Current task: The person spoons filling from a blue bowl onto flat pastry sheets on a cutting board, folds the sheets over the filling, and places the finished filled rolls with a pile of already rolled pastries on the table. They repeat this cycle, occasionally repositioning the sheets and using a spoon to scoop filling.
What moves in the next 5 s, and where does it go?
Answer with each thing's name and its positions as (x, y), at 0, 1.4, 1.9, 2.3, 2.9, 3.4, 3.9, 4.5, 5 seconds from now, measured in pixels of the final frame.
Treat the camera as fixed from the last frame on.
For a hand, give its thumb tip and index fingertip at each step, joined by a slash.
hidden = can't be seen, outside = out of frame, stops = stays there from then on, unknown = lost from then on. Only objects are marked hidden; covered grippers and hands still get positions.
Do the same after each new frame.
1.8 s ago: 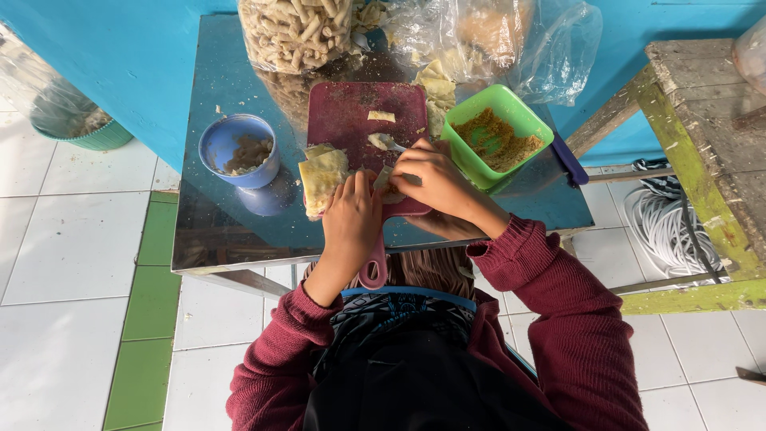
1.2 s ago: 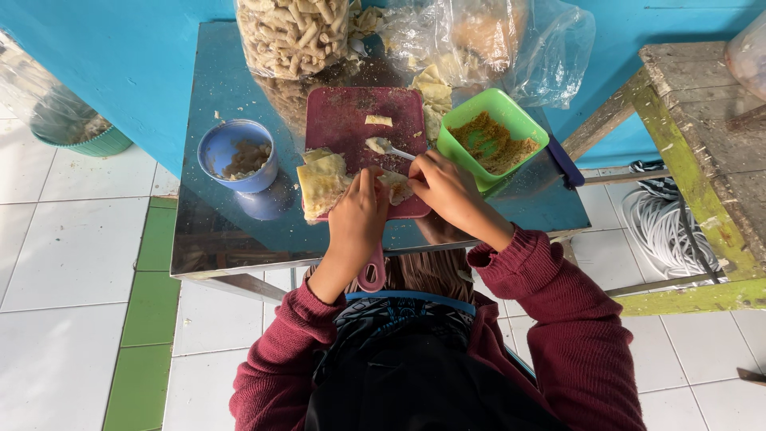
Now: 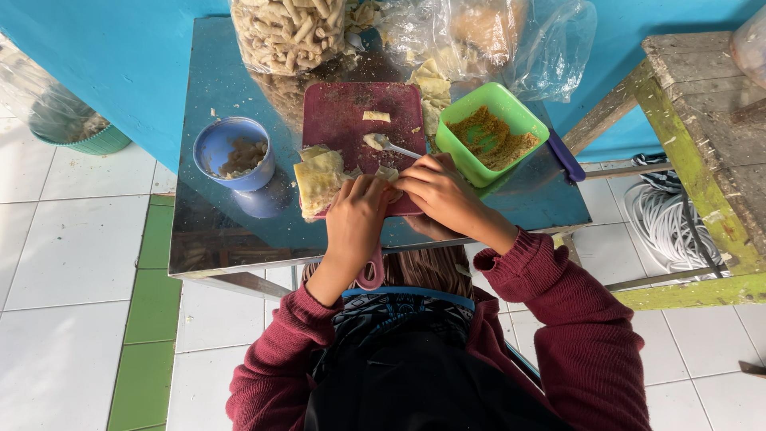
pale pastry wrapper: (388, 182) (388, 181) (385, 178) (385, 178) (383, 177) (382, 177) (381, 173) (380, 170) (375, 99)
left hand: (388, 192)/(384, 186) (383, 183)/(380, 178) (383, 188)/(379, 183) (382, 186)/(379, 180) (374, 175)/(372, 174) (375, 179)/(370, 178) (370, 183)/(372, 164) (325, 181)/(318, 164) (322, 179)/(315, 164)
right hand: (409, 194)/(397, 186) (397, 186)/(397, 180) (399, 192)/(398, 183) (394, 181)/(395, 174) (395, 185)/(392, 175) (393, 181)/(391, 173) (396, 181)/(390, 171) (387, 177)/(385, 170) (381, 96)/(386, 95)

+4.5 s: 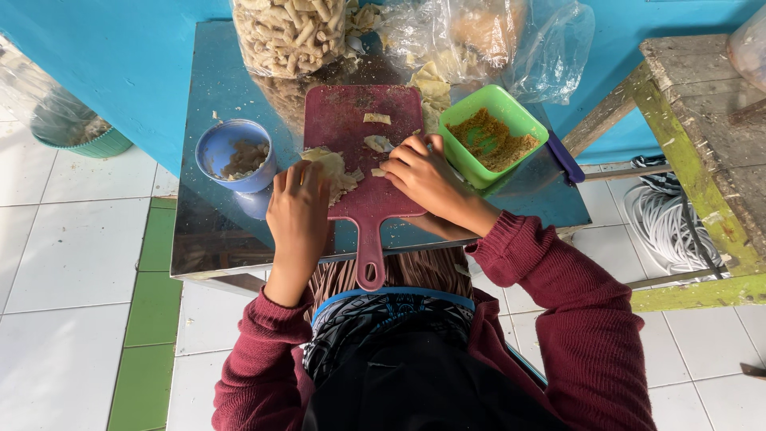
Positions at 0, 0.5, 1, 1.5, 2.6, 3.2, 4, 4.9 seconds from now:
white plastic spoon: (390, 148) (390, 148) (390, 148) (390, 148) hidden (392, 149) (394, 147) (407, 166)
pale pastry wrapper: (381, 172) (375, 102) (379, 109) stops
pale pastry wrapper: hidden hidden (324, 176) (311, 178) (360, 163) (394, 183) (394, 189) (394, 189)
left hand: (326, 184)/(318, 166) (323, 181)/(315, 166) (309, 177)/(307, 167) (298, 193)/(299, 189) (348, 158)/(360, 144) (382, 187)/(376, 156) (381, 210)/(385, 197) (380, 212)/(384, 196)
right hand: (387, 179)/(385, 172) (381, 99)/(386, 98) (347, 153)/(344, 152) (320, 204)/(319, 191) (377, 167)/(376, 159) (404, 175)/(400, 148) (414, 159)/(399, 146) (421, 199)/(398, 170)

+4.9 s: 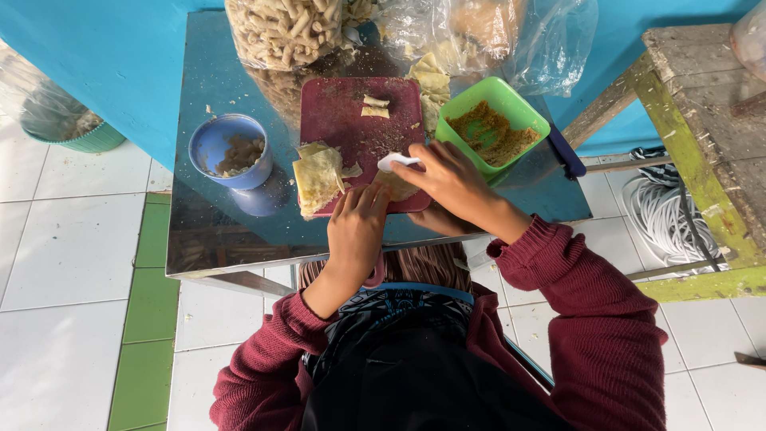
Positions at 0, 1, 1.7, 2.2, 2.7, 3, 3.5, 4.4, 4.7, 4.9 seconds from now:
white plastic spoon: (406, 160) (394, 141) stops
left hand: (379, 207)/(383, 191) (368, 209)/(372, 191) (367, 195)/(361, 191) (368, 195)/(355, 190) (371, 197)/(362, 188) (389, 197)/(363, 186) (380, 191)/(363, 189) (387, 191)/(383, 187) (387, 192)/(380, 181) (386, 192)/(380, 182)
right hand: (419, 193)/(397, 164) (481, 127)/(502, 135) (487, 154)/(477, 150) (480, 126)/(482, 124) (386, 188)/(386, 182) (398, 194)/(392, 184) (389, 185)/(390, 178) (403, 185)/(407, 170) (399, 198)/(403, 185) (398, 203)/(399, 190)

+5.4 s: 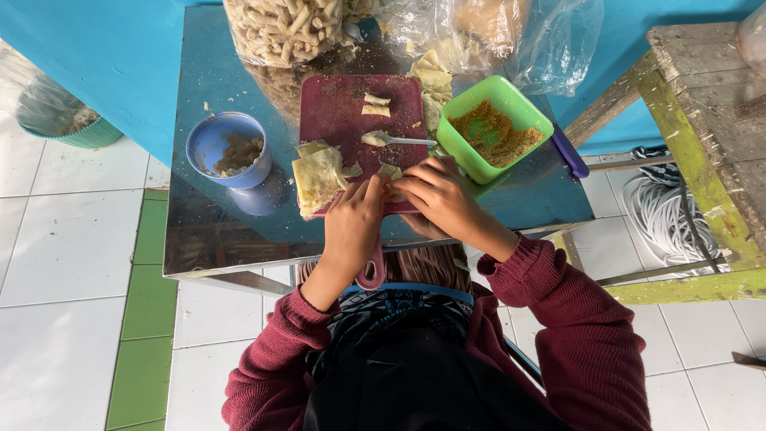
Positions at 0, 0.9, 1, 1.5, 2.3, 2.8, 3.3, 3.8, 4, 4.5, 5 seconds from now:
pale pastry wrapper: (390, 181) (391, 181) (390, 180) (393, 183) (389, 174) (389, 173) (388, 176) (387, 174) (382, 171) (380, 168) (385, 130)
left hand: (385, 195)/(381, 184) (384, 187)/(378, 184) (384, 183)/(379, 180) (388, 181)/(382, 178) (387, 182)/(385, 178) (384, 179)/(381, 174) (383, 182)/(379, 178) (375, 188)/(380, 167) (360, 179)/(370, 155) (322, 194)/(318, 180) (314, 184)/(311, 180)
right hand: (405, 209)/(399, 188) (401, 201)/(396, 188) (402, 194)/(397, 186) (400, 184)/(401, 178) (404, 187)/(401, 175) (401, 185)/(398, 171) (399, 188)/(397, 178) (396, 208)/(393, 171) (401, 194)/(389, 162) (390, 175)/(385, 162) (389, 132)/(393, 128)

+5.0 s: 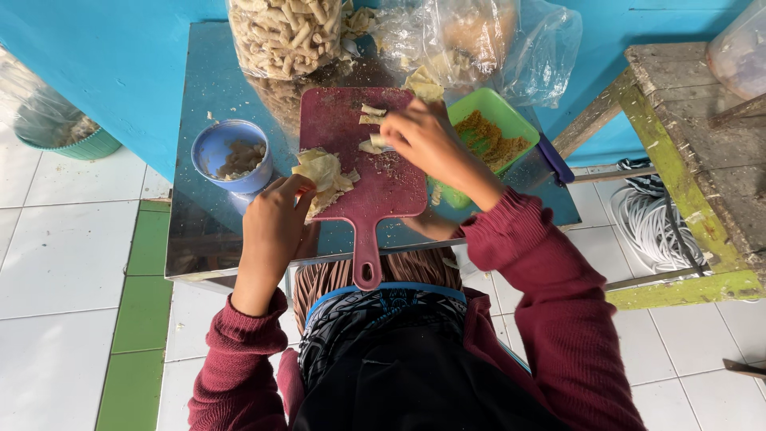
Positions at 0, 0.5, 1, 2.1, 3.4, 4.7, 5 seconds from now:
pale pastry wrapper: (381, 140) (379, 100) stops
left hand: (311, 191)/(308, 188) (312, 186)/(304, 189) (319, 192)/(309, 186) (300, 191)/(299, 183) (294, 193)/(286, 177) (298, 197)/(292, 180) (298, 198)/(293, 181)
right hand: (384, 143)/(388, 138) (386, 94)/(388, 95) (385, 97)/(388, 98) (326, 176)/(325, 171) (316, 195)/(313, 186) stops

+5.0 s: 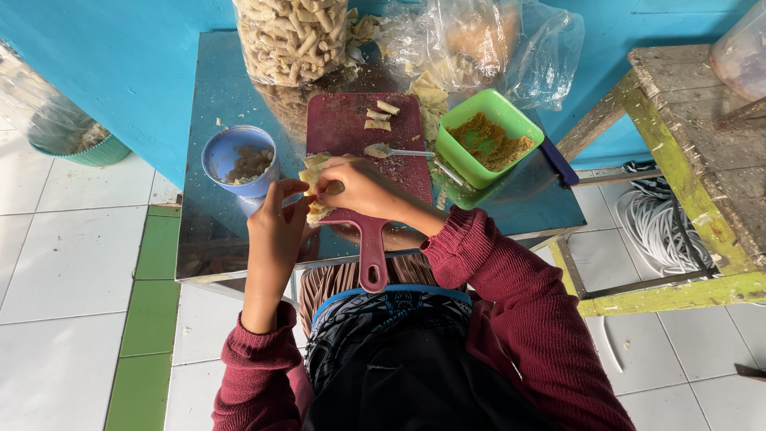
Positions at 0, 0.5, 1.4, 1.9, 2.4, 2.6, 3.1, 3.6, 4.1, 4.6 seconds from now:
pale pastry wrapper: (312, 181) (314, 181) (322, 181) (318, 181) (319, 171) (328, 155) (373, 148) (373, 173) (388, 189) (394, 192)
left hand: (304, 202)/(299, 185) (310, 209)/(307, 197) (318, 202)/(312, 195) (313, 200)/(306, 199) (311, 203)/(314, 188) (314, 203)/(317, 193) (333, 172)/(350, 162) (352, 173)/(366, 165) (373, 187)/(364, 179) (376, 196)/(375, 191)
right hand: (321, 200)/(322, 189) (324, 195)/(322, 189) (325, 181)/(327, 181) (327, 185)/(328, 181) (332, 158)/(333, 158) (348, 133)/(346, 135) (381, 125)/(380, 128) (396, 169)/(382, 156) (400, 183)/(395, 159) (399, 156)/(394, 145)

